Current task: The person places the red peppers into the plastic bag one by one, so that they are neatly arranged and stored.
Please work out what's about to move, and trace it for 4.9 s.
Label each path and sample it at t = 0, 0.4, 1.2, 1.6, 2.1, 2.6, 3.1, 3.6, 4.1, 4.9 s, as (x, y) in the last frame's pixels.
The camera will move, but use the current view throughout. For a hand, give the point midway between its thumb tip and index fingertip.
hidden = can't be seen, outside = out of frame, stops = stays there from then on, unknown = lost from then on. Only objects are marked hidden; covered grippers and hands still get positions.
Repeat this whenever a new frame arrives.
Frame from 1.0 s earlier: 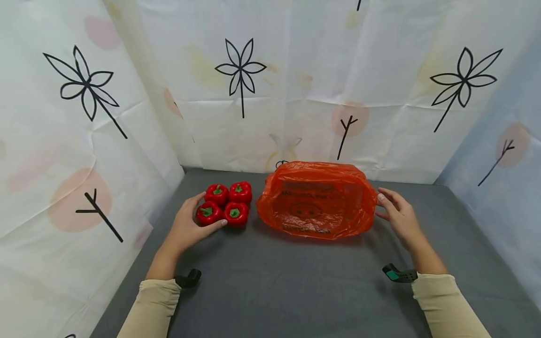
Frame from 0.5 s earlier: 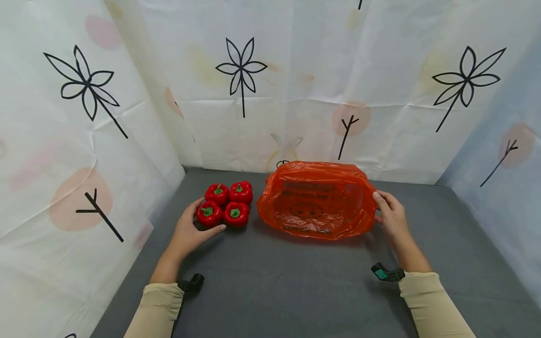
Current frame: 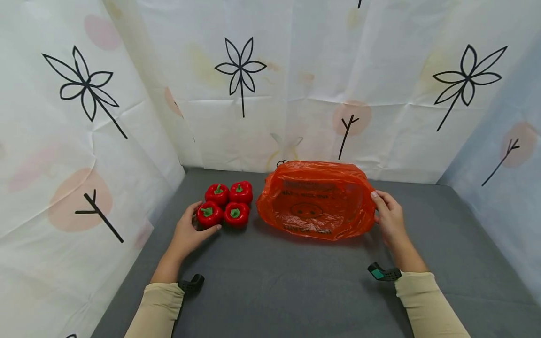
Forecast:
red bell pepper: (210, 214) (209, 214) (213, 207) (243, 207) (291, 207) (321, 201) (327, 196) (329, 193) (330, 193) (329, 197)
left hand: (208, 214) (210, 214) (215, 206) (244, 207) (293, 208) (323, 203) (330, 196) (331, 194) (332, 193) (324, 200)

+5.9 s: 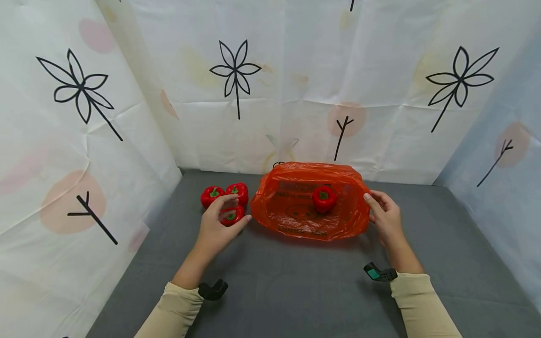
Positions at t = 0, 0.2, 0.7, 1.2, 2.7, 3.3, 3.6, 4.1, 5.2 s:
red bell pepper: (232, 216) (232, 216) (232, 216) (232, 215) (262, 205) (293, 206) (295, 202) (298, 198) (300, 196)
left hand: (243, 209) (232, 210) (229, 218) (231, 217) (263, 205) (293, 207) (297, 203) (298, 199) (301, 195)

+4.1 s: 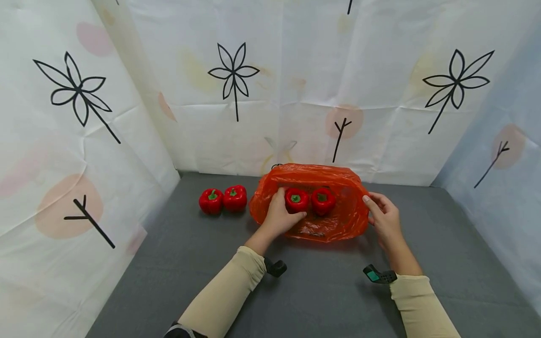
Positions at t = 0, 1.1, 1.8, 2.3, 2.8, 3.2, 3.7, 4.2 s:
left hand: (297, 201) (300, 197) (300, 199) (298, 199) (297, 203) (292, 204) (241, 194) (209, 190)

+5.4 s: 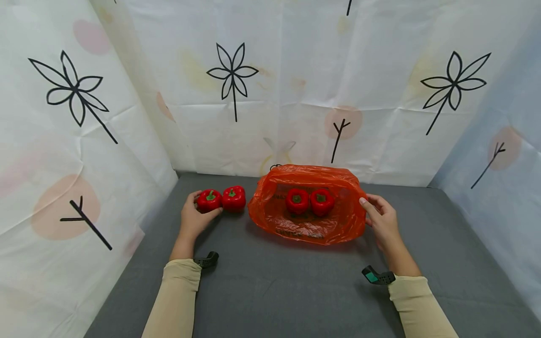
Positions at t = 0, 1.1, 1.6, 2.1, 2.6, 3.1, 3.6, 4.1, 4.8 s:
red bell pepper: (209, 200) (220, 183) (261, 193) (306, 210) (321, 215) (322, 220) (323, 223) stops
left hand: (208, 200) (219, 181) (262, 194) (307, 210) (324, 216) (326, 222) (326, 224) (326, 225) (319, 221)

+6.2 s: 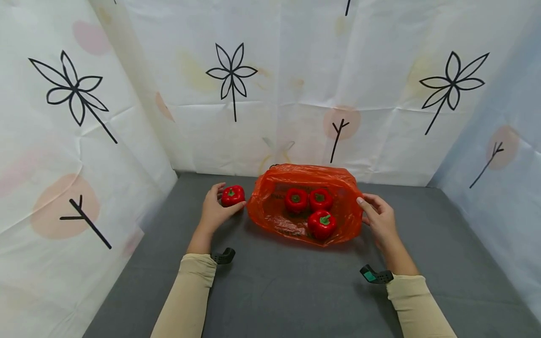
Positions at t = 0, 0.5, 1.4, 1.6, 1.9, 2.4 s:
red bell pepper: (232, 196) (231, 196) (270, 194) (284, 205) (290, 211) (293, 217)
left hand: (232, 193) (231, 194) (273, 193) (287, 204) (294, 212) (296, 218)

